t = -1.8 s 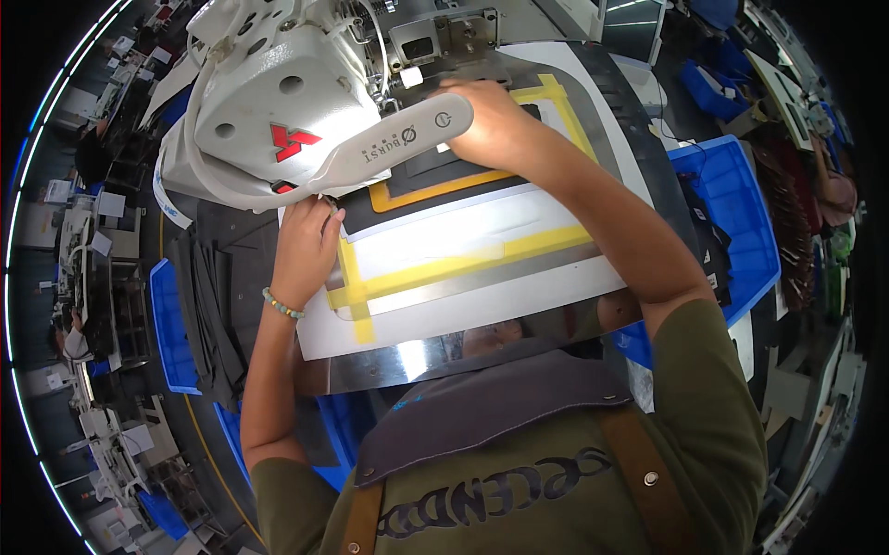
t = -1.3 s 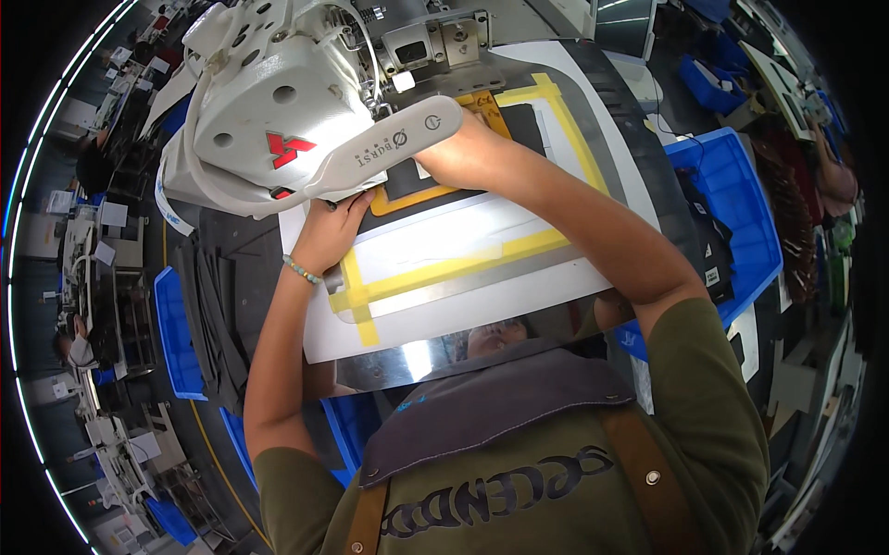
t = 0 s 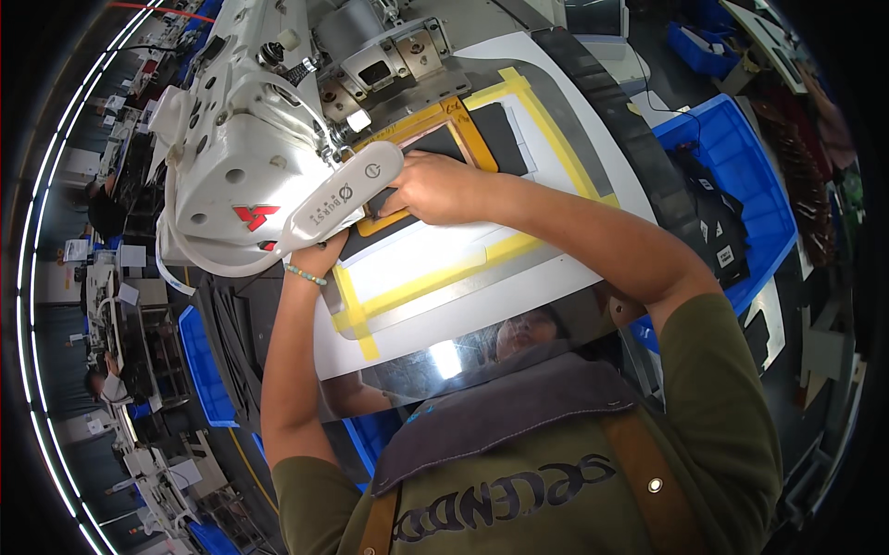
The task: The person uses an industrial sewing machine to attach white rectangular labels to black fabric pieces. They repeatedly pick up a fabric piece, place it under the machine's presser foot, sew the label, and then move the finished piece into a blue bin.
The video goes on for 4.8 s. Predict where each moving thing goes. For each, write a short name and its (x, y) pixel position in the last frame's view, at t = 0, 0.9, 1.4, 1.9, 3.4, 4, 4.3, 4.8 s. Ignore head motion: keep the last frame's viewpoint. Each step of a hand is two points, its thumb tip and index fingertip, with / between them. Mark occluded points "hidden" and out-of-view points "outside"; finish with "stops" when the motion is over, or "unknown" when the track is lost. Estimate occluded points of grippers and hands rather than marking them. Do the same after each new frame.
black fabric panel: (431, 187) (431, 187) (431, 187) (431, 187) (407, 237) (412, 234) (411, 234) (411, 242)
small black patch with white label: (424, 173) (411, 217) (411, 234) (409, 229) (397, 230) (400, 229) (396, 233) (397, 242)
left hand: (341, 213)/(344, 195) (317, 223)/(316, 197) (326, 231)/(323, 213) (404, 254)/(413, 228) (461, 252)/(457, 210) (466, 245)/(458, 206) (460, 244)/(452, 209) (450, 240)/(446, 208)
right hand: (406, 204)/(384, 215) (404, 206)/(383, 210) (416, 225)/(396, 228) (487, 208)/(471, 196) (479, 206)/(470, 197) (477, 205)/(457, 195) (472, 208)/(453, 196) (469, 220)/(457, 207)

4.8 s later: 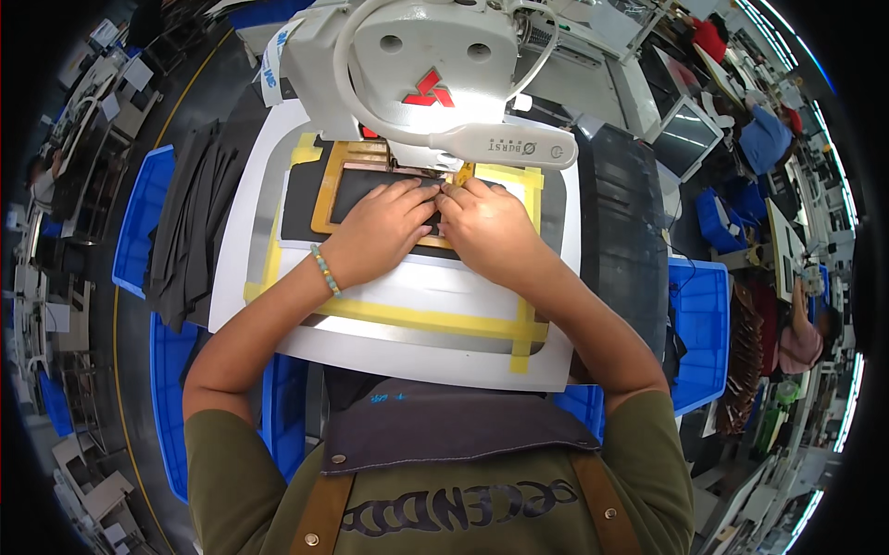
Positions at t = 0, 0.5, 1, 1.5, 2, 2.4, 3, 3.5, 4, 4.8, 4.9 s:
black fabric panel: (400, 208) (396, 209) (389, 211) (384, 204) (382, 190) (385, 183) (376, 189) (394, 184) (453, 187) (327, 289) (272, 282)
small black patch with white label: (394, 198) (388, 206) (386, 204) (381, 198) (386, 186) (389, 173) (388, 175) (388, 175) (465, 178) (286, 296) (249, 300)
left hand: (422, 232)/(436, 204) (368, 224)/(377, 214) (393, 257)/(415, 225) (389, 253)/(412, 227) (390, 222)/(408, 201) (388, 190)/(406, 182) (296, 154)/(295, 131) (301, 176)/(297, 147) (366, 185)/(356, 170) (255, 270)/(230, 240) (204, 282)/(181, 269)
right hand: (448, 226)/(445, 209) (460, 237)/(454, 227) (445, 262)/(428, 245) (440, 262)/(424, 242) (427, 248)/(415, 220) (459, 210)/(458, 190) (456, 187)/(457, 170) (476, 202)/(473, 200) (546, 219)/(545, 215) (470, 231)/(468, 228) (473, 230)/(473, 230)

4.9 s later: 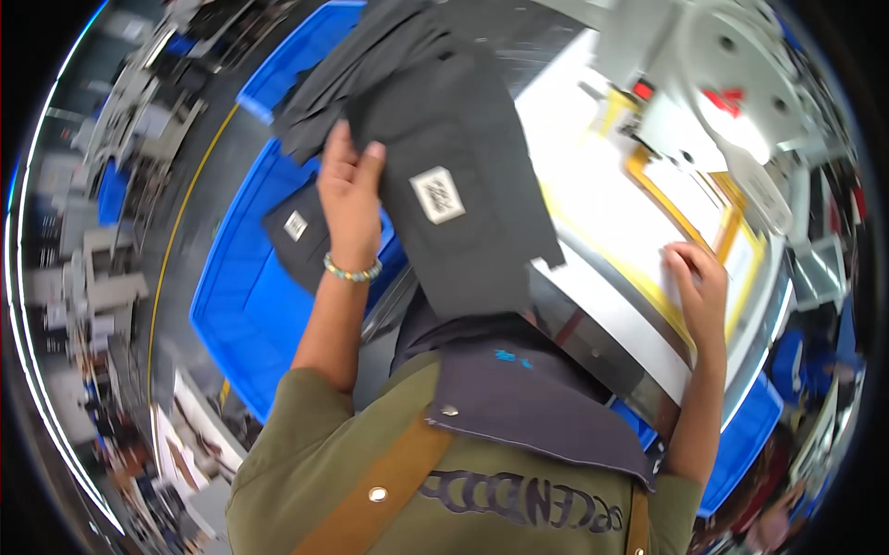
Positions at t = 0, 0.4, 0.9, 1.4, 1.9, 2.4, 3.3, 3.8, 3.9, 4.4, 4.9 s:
black fabric panel: (456, 187) (304, 231) (326, 203) stops
small black patch with white label: (438, 194) (293, 228) hidden hidden hidden hidden hidden hidden hidden (290, 217) (290, 217)
thin white strip: hidden hidden hidden (622, 225) (605, 216) (653, 181) (657, 187) (652, 186) (662, 190) hidden hidden
left hand: (379, 148)/(350, 123) (258, 223)/(241, 220) (285, 96)/(275, 73) (598, 215)/(613, 196) (589, 214)/(580, 202) (579, 195)/(593, 155) (581, 200)/(597, 158) (581, 199)/(598, 158) (585, 199)/(599, 158) (502, 93)/(503, 59) (366, 48)/(362, 45)
right hand: (674, 257)/(671, 256) (671, 250)/(665, 245) (652, 256)/(652, 239) (637, 250)/(644, 233) (617, 231)/(624, 218) (673, 187)/(675, 189) (694, 227)/(686, 217) (696, 224)/(688, 223) (704, 216)/(696, 218) (734, 248)/(726, 245) (740, 251)/(732, 244)

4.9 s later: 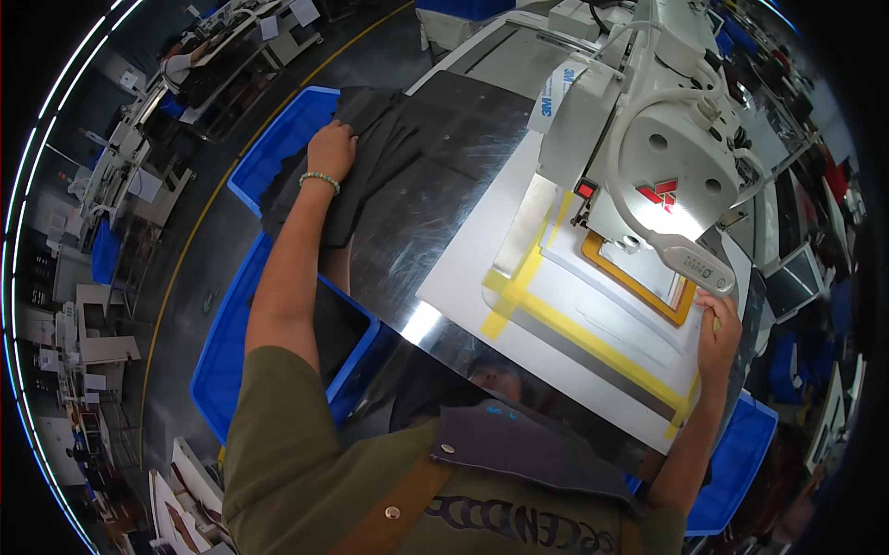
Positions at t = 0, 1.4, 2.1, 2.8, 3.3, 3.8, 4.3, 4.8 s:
black fabric panel: hidden (430, 194) (456, 236) (458, 227) (616, 265) stops
stack of black fabric panels: (340, 164) (398, 173) stops
left hand: (353, 140)/(348, 136) (447, 247)/(454, 238) (458, 256)/(458, 208) (373, 282)/(396, 263) (541, 266)/(550, 264) (533, 255)/(544, 249) (503, 241)/(524, 239) (522, 277)/(540, 248)
right hand: (710, 308)/(703, 302) (500, 255)/(490, 233) (533, 272)/(535, 265) (565, 285)/(571, 289) (683, 348)/(684, 341) (677, 349)/(678, 340) (690, 362)/(693, 342) (667, 364)/(679, 339)

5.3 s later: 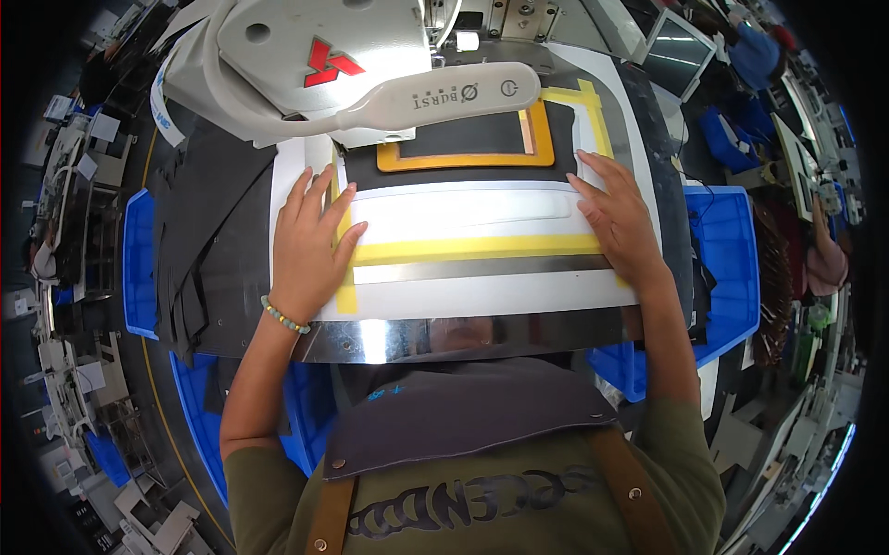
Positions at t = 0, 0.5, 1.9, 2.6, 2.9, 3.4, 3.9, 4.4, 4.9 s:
small black patch with white label: hidden hidden (685, 284) (488, 128) (448, 125) (446, 134) (442, 134) (440, 131) (435, 124)
left hand: (355, 225)/(350, 188) (352, 231)/(349, 183) (302, 213)/(307, 194) (316, 171)/(326, 154) (335, 154)/(343, 134) (374, 144)/(388, 130) (347, 140)/(352, 125) (349, 135)/(362, 117) (356, 139)/(359, 114)
right hand: (582, 204)/(575, 180) (573, 206)/(566, 183) (690, 276)/(687, 277) (488, 125)/(478, 116) (450, 112)/(435, 108) (430, 148)/(405, 148) (433, 158)/(399, 161) (436, 153)/(401, 156) (438, 142)/(404, 146)

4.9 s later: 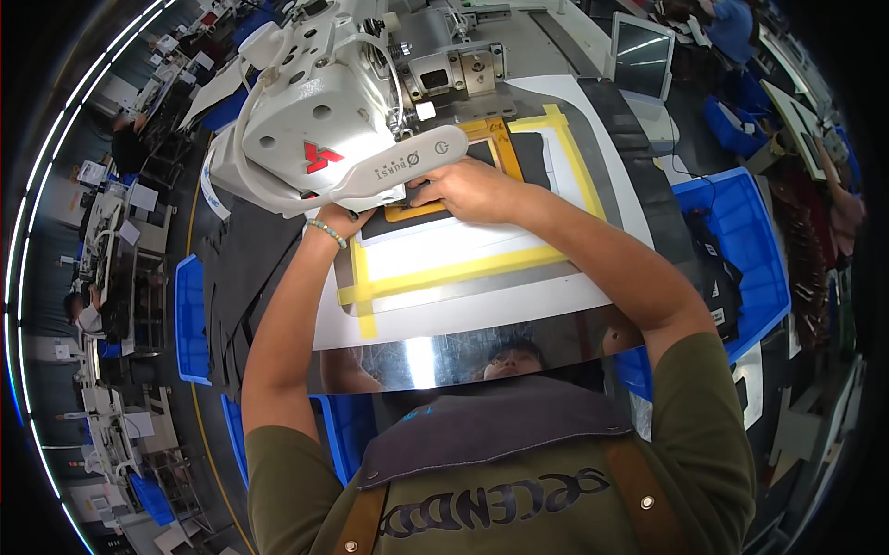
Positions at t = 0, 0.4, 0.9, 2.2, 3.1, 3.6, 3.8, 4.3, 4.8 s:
black fabric panel: (447, 187) (447, 187) (447, 187) (455, 230) (428, 235) (420, 236) (415, 236) (410, 243) (410, 243)
small black patch with white label: (436, 180) (435, 188) (442, 219) (455, 226) (419, 231) (410, 230) stops
left hand: (375, 203)/(375, 180) (361, 204)/(361, 182) (348, 199)/(351, 181) (451, 264)/(463, 230) (456, 260)/(455, 223) (441, 248)/(444, 220) (423, 241)/(425, 223) (415, 232)/(404, 217) (399, 216)/(392, 219)
right hand: (442, 196)/(413, 204) (437, 189)/(413, 185) (440, 212)/(415, 210) (510, 223)/(497, 203) (470, 222)/(459, 212) (465, 229)/(455, 214) (468, 227)/(461, 212) (468, 196)/(461, 189) (446, 203)/(446, 186)

